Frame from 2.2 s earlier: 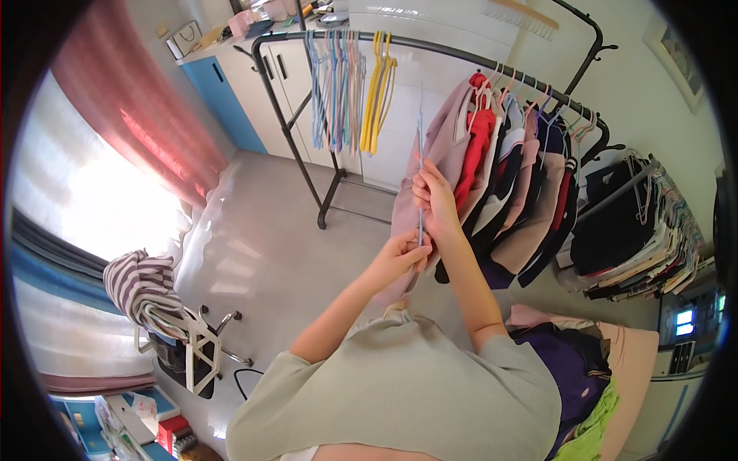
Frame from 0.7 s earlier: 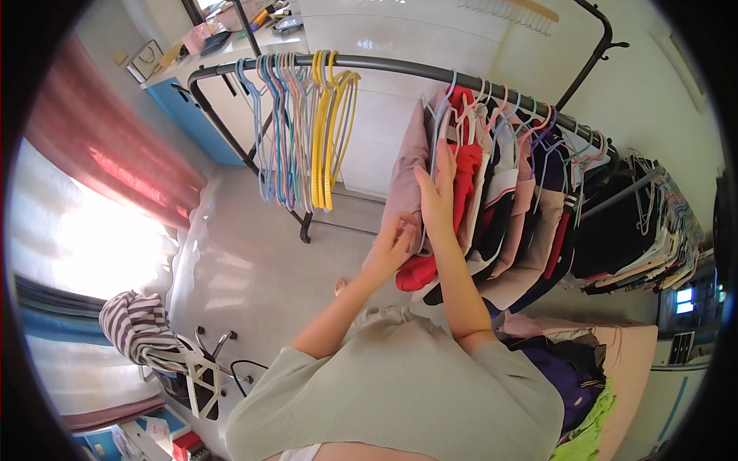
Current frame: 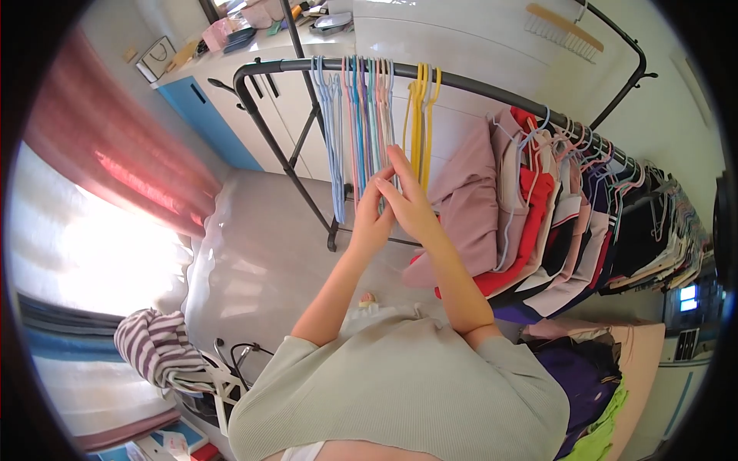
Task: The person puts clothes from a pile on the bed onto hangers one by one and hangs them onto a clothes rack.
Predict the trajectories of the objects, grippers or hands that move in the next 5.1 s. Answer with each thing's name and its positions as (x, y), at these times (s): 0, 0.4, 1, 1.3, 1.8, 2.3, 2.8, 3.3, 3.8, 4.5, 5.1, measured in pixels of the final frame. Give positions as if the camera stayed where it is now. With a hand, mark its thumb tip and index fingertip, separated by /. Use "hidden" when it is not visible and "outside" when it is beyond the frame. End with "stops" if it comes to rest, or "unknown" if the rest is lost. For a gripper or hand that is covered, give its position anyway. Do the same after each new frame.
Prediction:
light blue hanger: (389, 115) (386, 117) (393, 110) (422, 167) (522, 297) (553, 435) outside (596, 449) (613, 432) (621, 417) (638, 399)
left hand: (395, 195)/(393, 169) (382, 187)/(380, 153) (384, 173)/(382, 130) (411, 181)/(425, 155) (491, 275)/(496, 271) (537, 405)/(547, 408) (544, 454)/(549, 459) (589, 432)/(591, 434) (602, 409)/(599, 411) (606, 388)/(615, 380) (613, 363)/(608, 362)
right hand: (382, 182)/(390, 149) (381, 162)/(394, 140) (389, 171)/(400, 150) (423, 235)/(426, 208) (510, 370)/(521, 347) (520, 460)/(534, 451) outside (592, 442)/(595, 439) (607, 426)/(608, 424) (612, 414)/(614, 412) (630, 398)/(631, 397)

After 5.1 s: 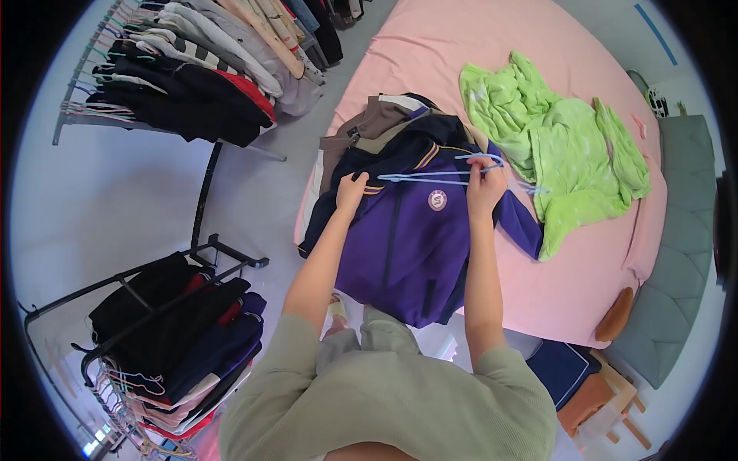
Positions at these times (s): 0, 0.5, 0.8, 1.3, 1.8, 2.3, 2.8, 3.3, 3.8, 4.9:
light blue hanger: (482, 171) (412, 136) (351, 168) (317, 202) (266, 280) (220, 390) (231, 453) outside outside outside
purple and navy jacket: (404, 236) (402, 235) (403, 240) (399, 246) (379, 264) (319, 294) (268, 356) (268, 386) (255, 392) (282, 405)
left hand: (367, 174)/(366, 176) (350, 174)/(350, 175) (339, 175)/(347, 178) (313, 194)/(318, 208) (259, 274)/(269, 276) (212, 390)/(224, 386) (226, 456)/(234, 449) outside outside outside
right hand: (476, 163)/(473, 162) (398, 129)/(398, 130) (335, 171)/(331, 165) (391, 186)/(411, 178) (334, 266)/(328, 251) (262, 329)/(253, 323) (216, 428)/(207, 419) (192, 441)/(192, 438) (188, 442)/(191, 441) outside

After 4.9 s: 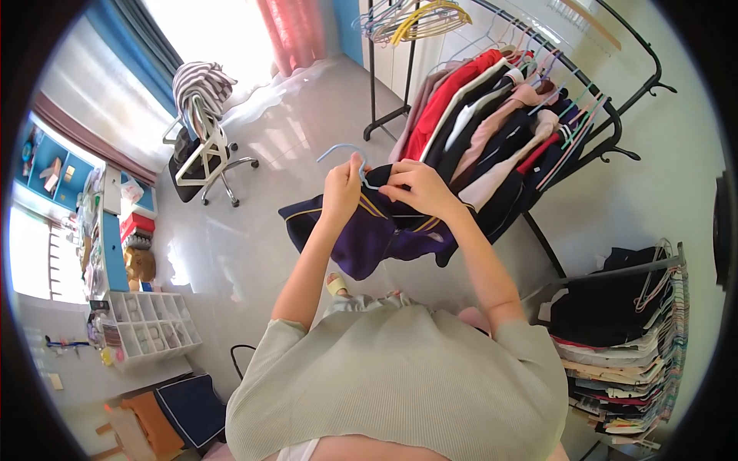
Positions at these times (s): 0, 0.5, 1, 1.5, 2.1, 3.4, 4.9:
light blue hanger: (367, 184) (314, 130) (316, 116) (321, 88) (337, 81) (394, 26) (477, 26)
purple and navy jacket: (381, 230) (352, 200) (330, 180) (320, 169) (368, 175) (401, 107) (458, 92)
left hand: (356, 155)/(364, 172) (254, 147)/(251, 133) (229, 144)/(230, 136) (231, 119)/(232, 107) (340, 119)/(341, 96) (358, 70)/(372, 50) (448, 62)/(455, 43)
right hand: (384, 195)/(390, 189) (334, 140)/(340, 151) (324, 124)/(323, 124) (327, 100)/(325, 101) (337, 99)/(339, 90) (377, 37)/(395, 36) (457, 27)/(475, 33)

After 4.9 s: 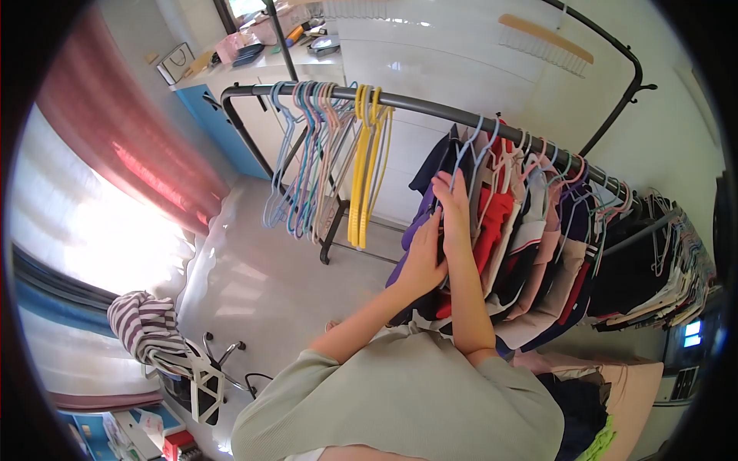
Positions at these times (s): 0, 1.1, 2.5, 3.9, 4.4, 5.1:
light blue hanger: (458, 161) (404, 134) hidden hidden hidden hidden
purple and navy jacket: (427, 213) (421, 248) stops
light blue hanger: hidden (296, 122) (275, 135) outside outside outside
left hand: (447, 252)/(441, 213) (271, 189)/(268, 171) (275, 177)/(268, 147) outside outside outside/(570, 460)
right hand: (436, 186)/(451, 167) (278, 173)/(294, 153) (264, 193)/(271, 174) outside outside outside

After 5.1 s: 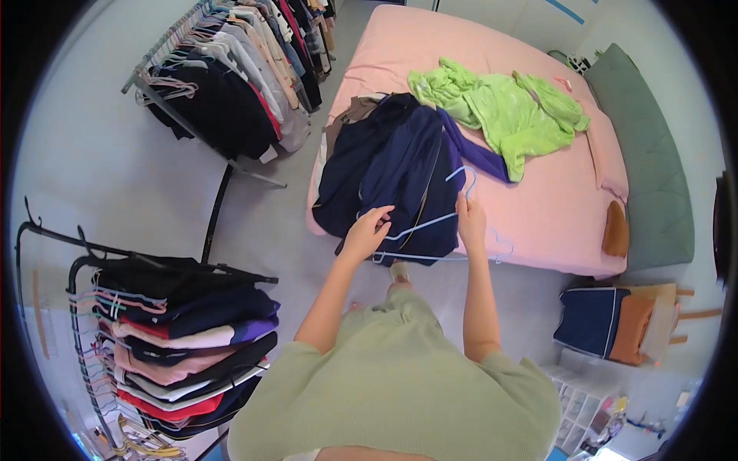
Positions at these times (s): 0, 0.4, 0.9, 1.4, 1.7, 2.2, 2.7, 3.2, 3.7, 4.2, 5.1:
light blue hanger: (464, 211) (455, 160) (446, 150) (472, 153) (440, 131) (457, 132) (428, 94) (395, 170) (360, 250) (314, 378) (264, 408)
navy track pants: (409, 179) (409, 191) (412, 203) (425, 212) (424, 226) (409, 224) (375, 195) (331, 247) (296, 357) (311, 414) (307, 409)
left hand: (389, 226)/(392, 208) (384, 181)/(372, 172) (390, 175)/(387, 173) (402, 163)/(400, 163) (412, 161)/(417, 147) (389, 159)/(384, 153) (313, 157)/(316, 148) (269, 309)/(262, 300) (282, 447)/(273, 444) outside outside
right hand: (460, 195)/(458, 212) (452, 155)/(447, 163) (439, 146)/(444, 153) (466, 161)/(467, 159) (437, 138)/(428, 131) (446, 141)/(449, 139) (414, 106)/(421, 99) (377, 197)/(384, 184) (344, 238)/(358, 256) (289, 395)/(288, 408) (258, 421)/(269, 423)

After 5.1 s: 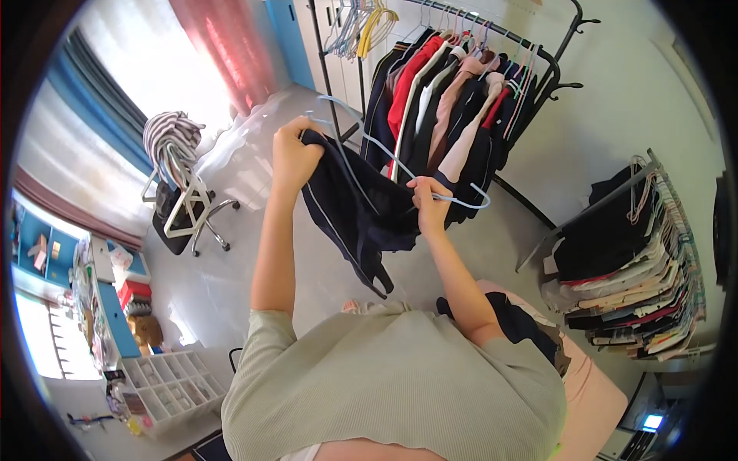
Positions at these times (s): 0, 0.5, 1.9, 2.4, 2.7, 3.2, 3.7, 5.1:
light blue hanger: (427, 191) (466, 177) (303, 114) (282, 117) (288, 96) (304, 76) (332, 68) (398, 9)
navy track pants: (357, 207) (394, 221) (293, 178) (282, 170) (282, 144) (294, 101) (317, 86) (378, 24)
left hand: (313, 151)/(314, 140) (325, 206)/(311, 192) (259, 161)/(253, 152) (239, 155)/(234, 150) (245, 123)/(242, 112) (308, 113)/(309, 110) (313, 100)/(316, 97) (378, 38)/(383, 28)
right hand: (419, 178)/(409, 185) (455, 170)/(451, 184) (297, 110)/(289, 120) (295, 118)/(290, 122) (311, 104)/(304, 108) (302, 96)/(299, 87) (315, 89)/(325, 76) (384, 21)/(394, 13)

